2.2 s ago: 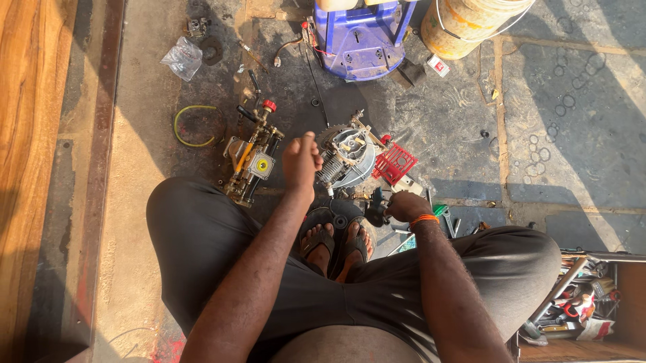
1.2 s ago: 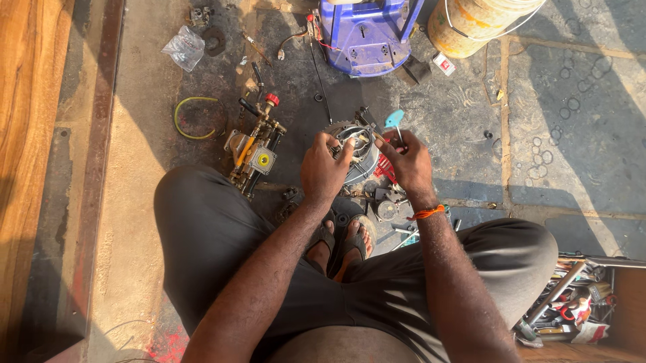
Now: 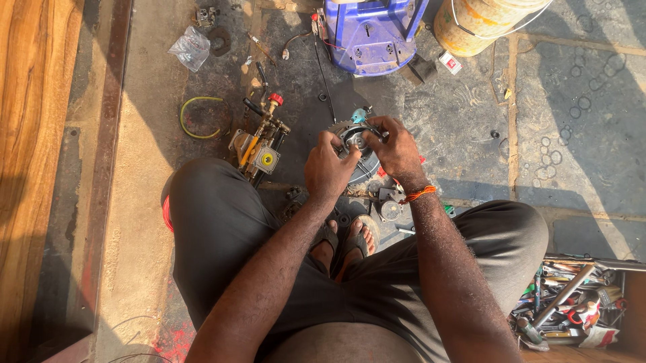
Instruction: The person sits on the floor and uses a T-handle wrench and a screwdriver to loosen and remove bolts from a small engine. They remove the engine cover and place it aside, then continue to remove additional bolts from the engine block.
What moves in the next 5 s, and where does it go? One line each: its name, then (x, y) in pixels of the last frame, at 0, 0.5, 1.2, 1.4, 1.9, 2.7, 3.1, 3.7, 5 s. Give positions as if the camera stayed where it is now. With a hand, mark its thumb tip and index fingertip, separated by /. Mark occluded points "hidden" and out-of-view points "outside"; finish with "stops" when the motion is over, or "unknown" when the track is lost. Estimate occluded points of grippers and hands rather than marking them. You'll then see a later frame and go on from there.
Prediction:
small silver finned engine: (358, 151) (357, 149) (350, 154) (350, 154) (350, 154) (352, 152) (347, 141) (345, 140) (362, 143)
teal T-handle hex wrench: (359, 116) (361, 118) (403, 135) (403, 137) (391, 159) (363, 205) stops
steel T-handle socket wrench: hidden hidden hidden hidden hidden hidden hidden (433, 274) (591, 257)
small white engine cover: (357, 143) (357, 143) (357, 143) (357, 143) (357, 143) (357, 143) (360, 141) hidden (379, 140)
left hand: (354, 147)/(336, 144) (353, 144)/(337, 142) (280, 186)/(277, 186) (277, 189)/(272, 188) (339, 145)/(316, 130) (352, 175)/(332, 143) (340, 168)/(335, 135) (333, 170)/(332, 139) (360, 169)/(337, 123)
right hand: (363, 133)/(369, 124) (366, 130)/(368, 122) (405, 143)/(400, 144) (403, 146)/(398, 147) (389, 161)/(391, 171) (401, 179)/(401, 171) (552, 239)/(547, 235) (439, 270)/(445, 271) (590, 268)/(570, 259)

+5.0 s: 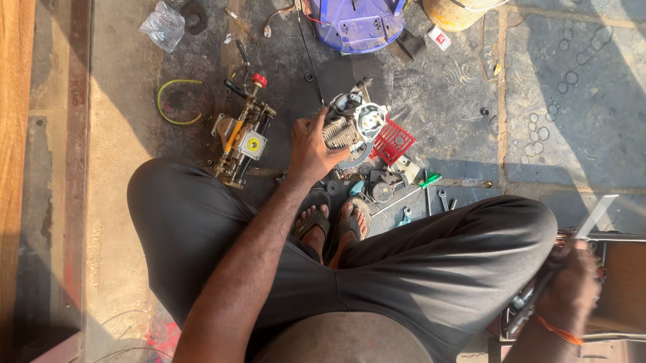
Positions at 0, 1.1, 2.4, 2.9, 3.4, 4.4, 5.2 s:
steel T-handle socket wrench: (583, 230) (415, 168) (596, 162) (427, 198) (427, 198) hidden hidden
small white engine cover: (370, 120) (366, 142) (364, 118) (359, 126) (352, 116) stops
left hand: (351, 151)/(326, 103) (334, 162)/(326, 105) (340, 149)/(314, 100) (339, 158)/(318, 112) (345, 143)/(339, 97) (349, 137)/(337, 93) (349, 139)/(338, 111)
right hand: (582, 241)/(563, 233) (431, 216)/(436, 194) (580, 205)/(573, 201) (465, 237)/(472, 242) (563, 210)/(554, 210) (353, 122)/(372, 92) (373, 115)/(373, 92)

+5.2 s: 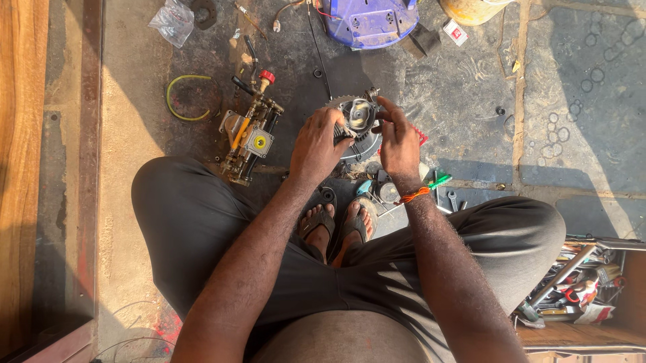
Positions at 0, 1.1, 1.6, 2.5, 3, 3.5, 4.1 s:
small white engine cover: (359, 114) (359, 114) (359, 115) (356, 113) (355, 118) (351, 120) (310, 98)
left hand: (354, 142)/(343, 114) (356, 140)/(344, 87) (357, 139)/(342, 100) (358, 141)/(343, 83) (356, 141)/(349, 88) (357, 139)/(348, 96) (306, 87)/(298, 84)
right hand: (379, 118)/(380, 94) (374, 116)/(378, 92) (374, 115)/(378, 93) (352, 127)/(373, 103) (366, 125)/(368, 111) (350, 127)/(362, 116) (436, 106)/(431, 110)

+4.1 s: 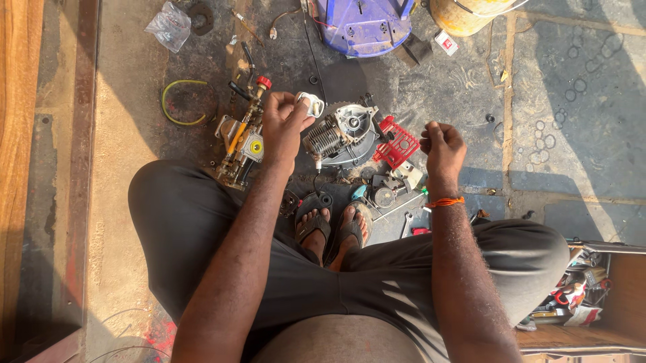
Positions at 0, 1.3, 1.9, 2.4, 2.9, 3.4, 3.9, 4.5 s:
small white engine cover: (310, 104) hidden (282, 149) hidden hidden hidden hidden hidden
left hand: (306, 93)/(298, 89) (264, 130)/(266, 120) (284, 129)/(287, 120) (288, 140)/(290, 132) (309, 133)/(311, 124) (299, 125)/(298, 119) (300, 128)/(298, 121) (301, 117)/(301, 112)
right hand: (432, 113)/(427, 117) (471, 252)/(466, 252) (452, 268)/(453, 267) (397, 238)/(403, 233) (392, 233)/(396, 228) (416, 262)/(419, 260) (421, 247)/(423, 247) (472, 198)/(467, 197)

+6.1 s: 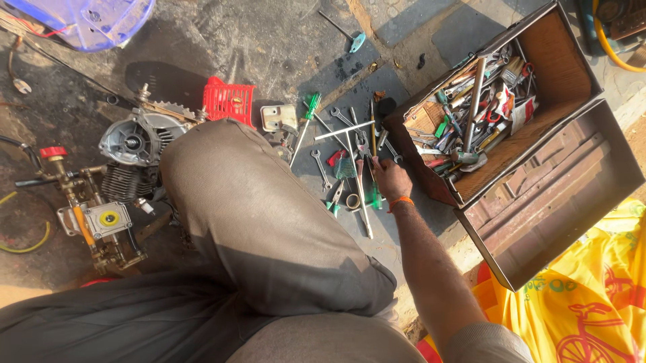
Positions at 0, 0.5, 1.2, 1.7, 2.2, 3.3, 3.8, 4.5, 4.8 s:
small silver finned engine: (141, 151) (141, 151) (141, 151) (141, 151) (145, 145) (149, 139) (144, 144) (146, 146) (150, 141)
small green-handled screwdriver: (376, 197) hidden hidden hidden (137, 44) (72, 135) (77, 138) (68, 150) (95, 143)
right hand: (370, 156)/(376, 163) (370, 164)/(369, 158) (346, 174)/(348, 165) (393, 111)/(380, 112) (175, 52)/(160, 6) (105, 127)/(87, 112) (109, 131)/(93, 114) (104, 142)/(91, 126) (124, 135)/(114, 118)

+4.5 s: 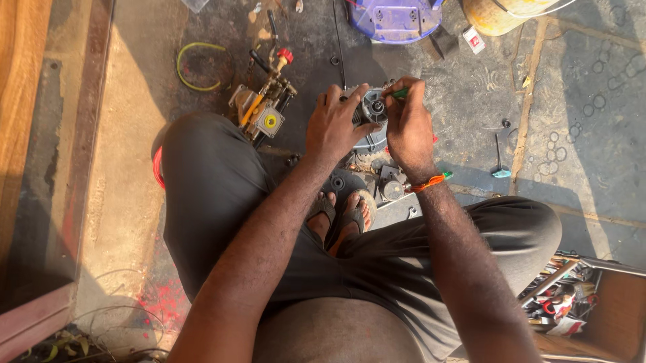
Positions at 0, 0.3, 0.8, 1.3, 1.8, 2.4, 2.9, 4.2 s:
small green-handled screwdriver: (399, 94) (406, 101) (400, 99) (445, 114) (391, 173) hidden hidden (404, 218)
left hand: (385, 130)/(364, 78) (384, 129)/(364, 77) (382, 129)/(365, 78) (380, 126)/(354, 79) (311, 107)/(303, 96) (302, 157)/(291, 146) (291, 164)/(288, 158) (384, 112)/(362, 79)
right hand: (389, 100)/(398, 88) (396, 106)/(407, 95) (392, 107)/(399, 95) (431, 106)/(443, 101) (373, 175)/(385, 164) (357, 184)/(362, 180) (362, 180)/(364, 179) (371, 151)/(379, 152)

